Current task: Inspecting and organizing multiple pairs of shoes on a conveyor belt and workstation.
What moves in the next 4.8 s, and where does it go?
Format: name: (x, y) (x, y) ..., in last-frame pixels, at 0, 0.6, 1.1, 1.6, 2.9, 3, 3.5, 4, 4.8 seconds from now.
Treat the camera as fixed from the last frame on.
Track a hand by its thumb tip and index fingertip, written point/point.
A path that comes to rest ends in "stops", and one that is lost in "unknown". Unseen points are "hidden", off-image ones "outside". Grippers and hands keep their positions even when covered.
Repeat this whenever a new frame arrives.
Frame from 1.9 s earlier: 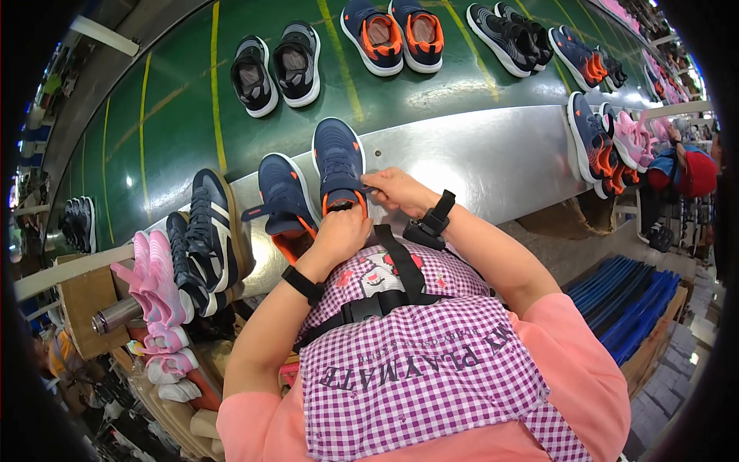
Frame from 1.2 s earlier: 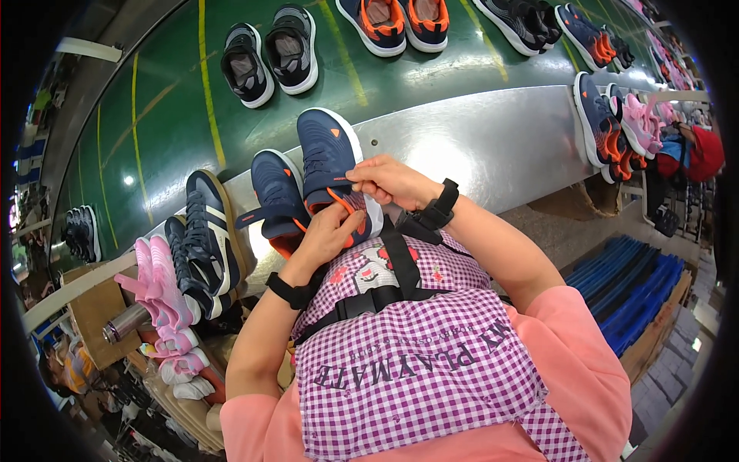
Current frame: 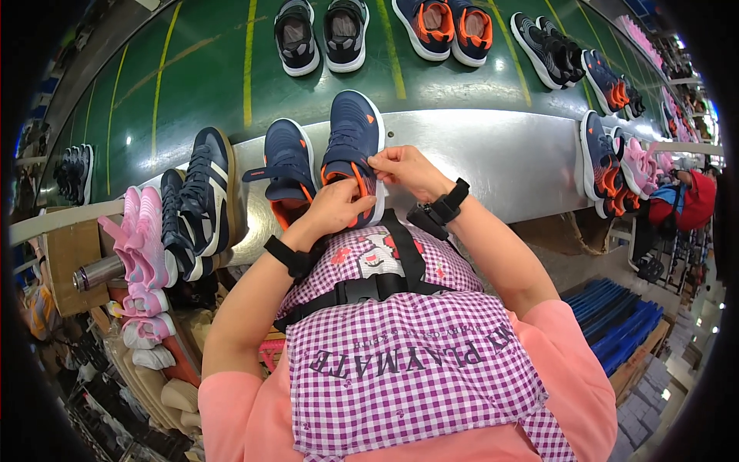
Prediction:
navy sneaker with orange lining: (353, 152) (363, 154) (402, 128) (398, 125) (398, 125) (398, 125) (398, 125) (398, 125) (382, 136)
navy sneaker with orange lining: (290, 172) (290, 172) (297, 178) (295, 164) (304, 158) (309, 160) (324, 159) (327, 156) (313, 158)
left hand: (375, 201)/(355, 201) (362, 211)/(354, 204) (288, 192)/(280, 175) (288, 182)/(291, 167) (286, 142)/(292, 151) (295, 150)/(300, 155) (311, 160)/(314, 165) (325, 171)/(321, 188) (371, 220)/(375, 176)
right hand: (372, 158)/(371, 168) (378, 191)/(387, 155) (434, 130)/(435, 112) (311, 183)/(302, 175) (310, 219)/(326, 208) (321, 215)/(335, 204) (334, 207)/(347, 202) (331, 211)/(348, 205) (408, 169)/(408, 139)

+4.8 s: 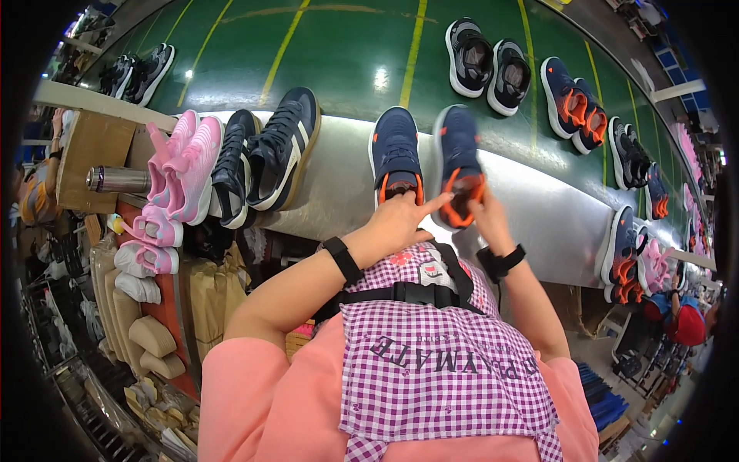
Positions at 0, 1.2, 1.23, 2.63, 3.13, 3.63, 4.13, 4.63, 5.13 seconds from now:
navy sneaker with orange lining: (460, 164) (455, 65) stops
navy sneaker with orange lining: (396, 159) (419, 65) stops
pink strap sneaker: hidden (656, 263) (656, 263) (519, 191) (460, 182) (464, 179) (452, 181) (457, 182) (450, 171)
pink strap sneaker: hidden (665, 272) (665, 272) (538, 193) (515, 186) stops
left hand: (427, 235)/(446, 197) (420, 211)/(431, 197) (420, 211)/(432, 198) (471, 211)/(465, 172) (443, 199)/(440, 158) (435, 181)/(442, 181) (450, 191)/(427, 201) (443, 178)/(433, 196) (451, 207)/(458, 202)
right hand: (470, 202)/(477, 175) (561, 274)/(561, 269) (572, 277)/(571, 272) (495, 229)/(506, 223) (490, 224)/(496, 213) (449, 219)/(461, 214) (435, 225)/(445, 223) (427, 224)/(436, 221) (428, 225)/(431, 221)

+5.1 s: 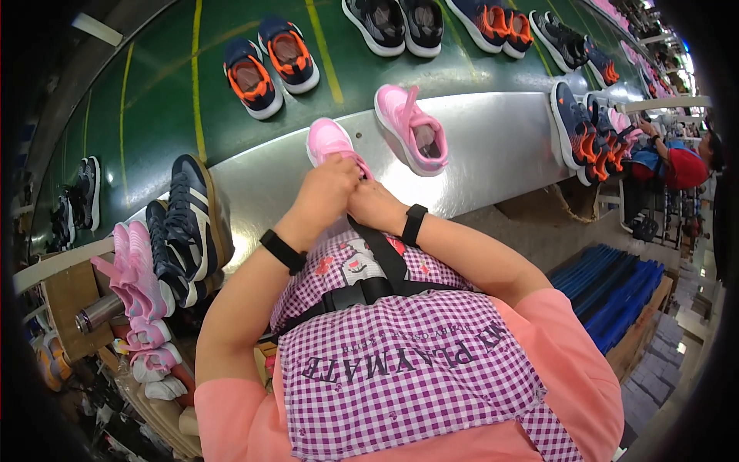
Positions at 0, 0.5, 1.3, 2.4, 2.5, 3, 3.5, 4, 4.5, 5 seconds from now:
pink strap sneaker: (335, 152) (335, 158) (337, 161) (332, 162) (324, 165) (321, 160) stops
pink strap sneaker: (411, 129) (411, 129) (411, 129) (394, 144) (377, 157) (373, 159) (373, 150) (374, 154) (375, 155) (375, 161)
left hand: (354, 185)/(359, 176) (330, 152)/(329, 150) (328, 178)/(332, 179) (322, 185)/(314, 146) (311, 184)/(305, 147) (357, 171)/(353, 166) (387, 178)/(391, 161) (375, 185)/(389, 168) (382, 186)/(390, 172) (375, 186)/(386, 174)
right hand: (348, 210)/(351, 204) (356, 209)/(338, 177) (359, 208)/(344, 184) (416, 163)/(417, 131) (395, 183)/(397, 153) (386, 175)/(371, 162) (390, 188)/(397, 151) (403, 151)/(399, 152) (388, 132)/(398, 148) (399, 168)/(400, 184)

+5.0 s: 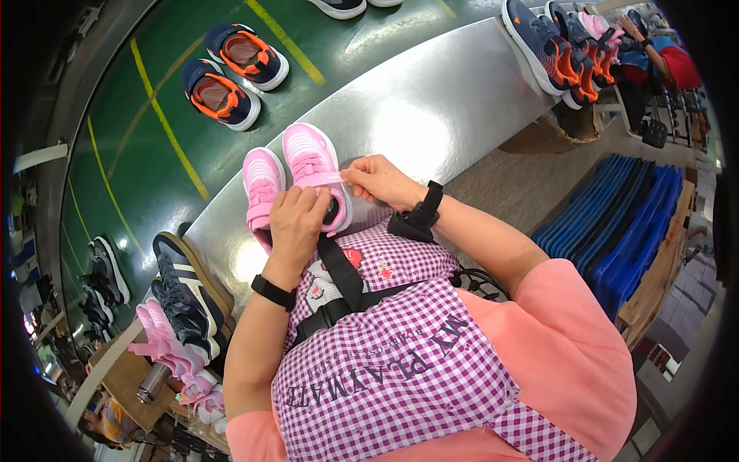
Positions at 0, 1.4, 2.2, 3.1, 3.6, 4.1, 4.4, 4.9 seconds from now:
pink strap sneaker: (263, 194) (267, 192) (265, 190) (146, 153) (158, 143) stops
pink strap sneaker: (316, 176) (313, 173) (309, 163) (179, 116) stops
black and gray strap sneaker: (109, 269) (109, 269) (109, 269) (109, 269) (109, 269) (100, 266) (91, 251) (237, 206)
black and gray strap sneaker: (96, 276) (96, 276) (96, 276) (96, 276) (96, 276) (105, 284) (109, 265) (209, 233)
left hand: (320, 206)/(326, 190) (329, 238)/(317, 230) (317, 230)/(304, 209) (157, 178)/(140, 172) (141, 282)/(130, 273) (136, 257)/(134, 259) (128, 225)/(127, 219) (310, 235)/(290, 227)
right hand: (342, 174)/(350, 189) (330, 181)/(340, 179) (336, 192)/(332, 166) (337, 196)/(326, 175) (372, 223)/(356, 178) (366, 219)/(353, 175) (343, 200)/(330, 171) (293, 194)/(288, 152)

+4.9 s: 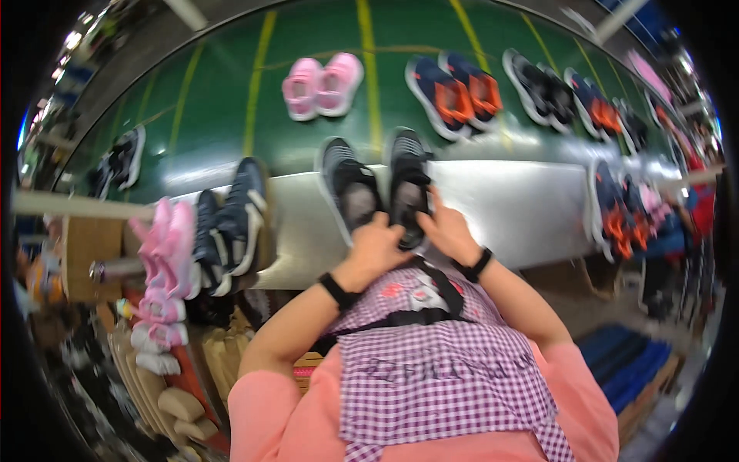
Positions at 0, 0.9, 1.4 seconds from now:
black and gray strap sneaker: (409, 187) (468, 206) (468, 203)
black and gray strap sneaker: (351, 188) (379, 197) (379, 197)
left hand: (409, 256)/(397, 238) (447, 218)/(459, 203) (448, 232)/(457, 216)
right hand: (420, 216)/(435, 184) (461, 235)/(465, 210) (461, 242)/(467, 213)

